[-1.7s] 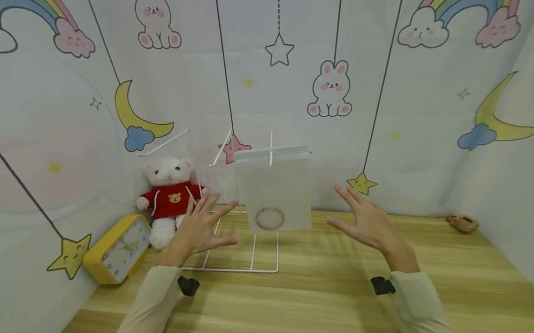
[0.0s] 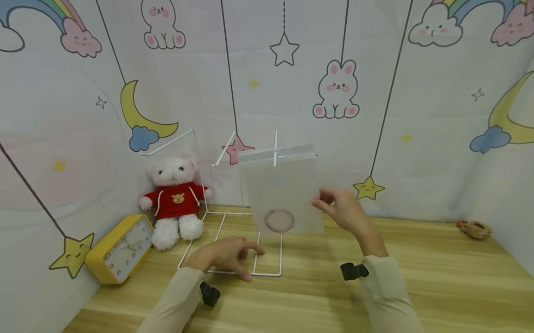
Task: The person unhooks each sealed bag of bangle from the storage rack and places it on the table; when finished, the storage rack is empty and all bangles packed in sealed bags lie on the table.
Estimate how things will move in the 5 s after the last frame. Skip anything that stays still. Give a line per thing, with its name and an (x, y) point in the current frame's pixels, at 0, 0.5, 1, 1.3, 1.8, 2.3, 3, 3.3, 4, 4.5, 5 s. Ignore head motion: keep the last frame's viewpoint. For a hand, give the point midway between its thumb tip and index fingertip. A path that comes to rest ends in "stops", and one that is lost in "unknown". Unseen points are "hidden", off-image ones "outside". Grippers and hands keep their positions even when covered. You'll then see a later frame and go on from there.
sealed bag with dark bangle: (282, 190) (289, 189) (297, 188) (301, 190) (306, 195) (306, 195) (330, 188) (340, 190) (372, 195) (371, 200) (356, 213)
right hand: (309, 205) (318, 201) (327, 191) (331, 192) (333, 196) (332, 195) (360, 189) (370, 192) (398, 202) (395, 203) (371, 207)

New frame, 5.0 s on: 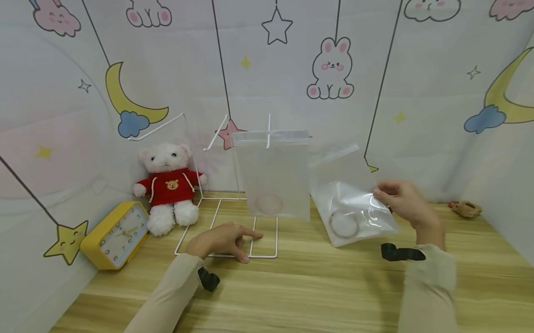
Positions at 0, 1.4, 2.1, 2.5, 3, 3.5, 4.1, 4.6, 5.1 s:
sealed bag with dark bangle: (350, 197) (328, 220) (318, 228) (314, 231) (317, 235) stops
sealed bag with pink bangle: (274, 176) (274, 176) (274, 176) (274, 176) (274, 176) (274, 176) (274, 176) (277, 179) (287, 177)
right hand: (365, 191) (337, 207) (330, 223) (329, 227) (328, 215) (313, 200) (296, 188) (300, 186) (308, 180)

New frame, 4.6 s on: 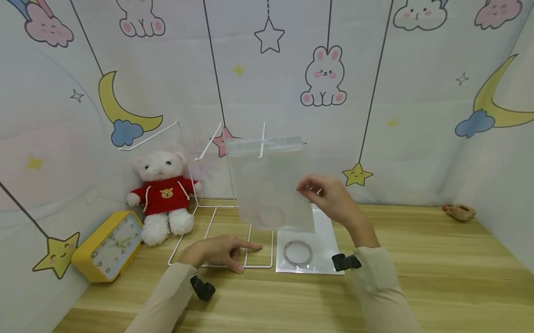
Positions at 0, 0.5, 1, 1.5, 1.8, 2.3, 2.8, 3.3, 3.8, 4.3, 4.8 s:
sealed bag with pink bangle: (272, 185) (282, 183) (290, 182) (299, 186) (303, 187) (309, 193) (311, 189) (325, 173) (342, 165) (360, 162) (366, 166)
right hand: (295, 192) (303, 186) (307, 183) (312, 184) (315, 186) (321, 186) (326, 183) (351, 168) (373, 161) (390, 157) (392, 158)

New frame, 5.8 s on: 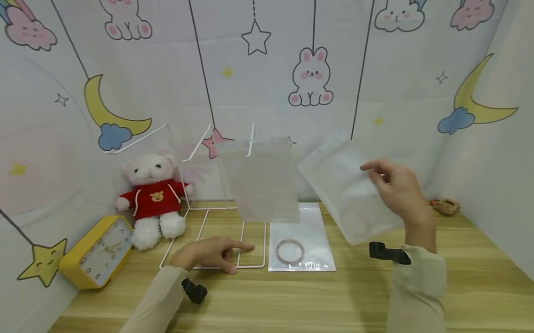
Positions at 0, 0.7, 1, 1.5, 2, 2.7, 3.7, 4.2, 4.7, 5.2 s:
sealed bag with pink bangle: (350, 189) (348, 205) (353, 212) (361, 220) (359, 226) stops
right hand: (359, 171) (358, 186) (359, 190) (365, 198) (367, 209) (376, 221) (345, 208) (327, 198) (303, 195) (285, 200)

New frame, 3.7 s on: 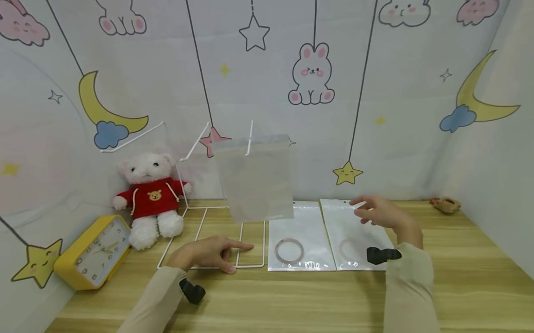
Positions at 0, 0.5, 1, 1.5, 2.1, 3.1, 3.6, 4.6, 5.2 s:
sealed bag with pale white bangle: (255, 179) (255, 179) (255, 179) (255, 179) (264, 184) (284, 174) (287, 177) (292, 182) (298, 176)
right hand: (345, 208) (327, 198) (302, 195) (285, 200) (279, 202) (301, 174) (304, 174) (313, 178) (325, 175)

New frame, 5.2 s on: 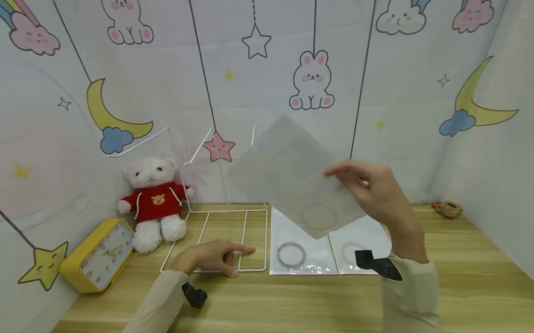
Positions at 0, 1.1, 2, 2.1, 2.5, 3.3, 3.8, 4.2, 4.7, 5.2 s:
sealed bag with pale white bangle: (299, 178) (355, 169) (410, 201) (411, 204) (421, 213) (425, 234) (423, 233) (419, 234) (417, 237) (418, 240)
right hand: (325, 177) (380, 169) (428, 196) (430, 199) (434, 202) (438, 218) (438, 219) (439, 223) (443, 224) (446, 215)

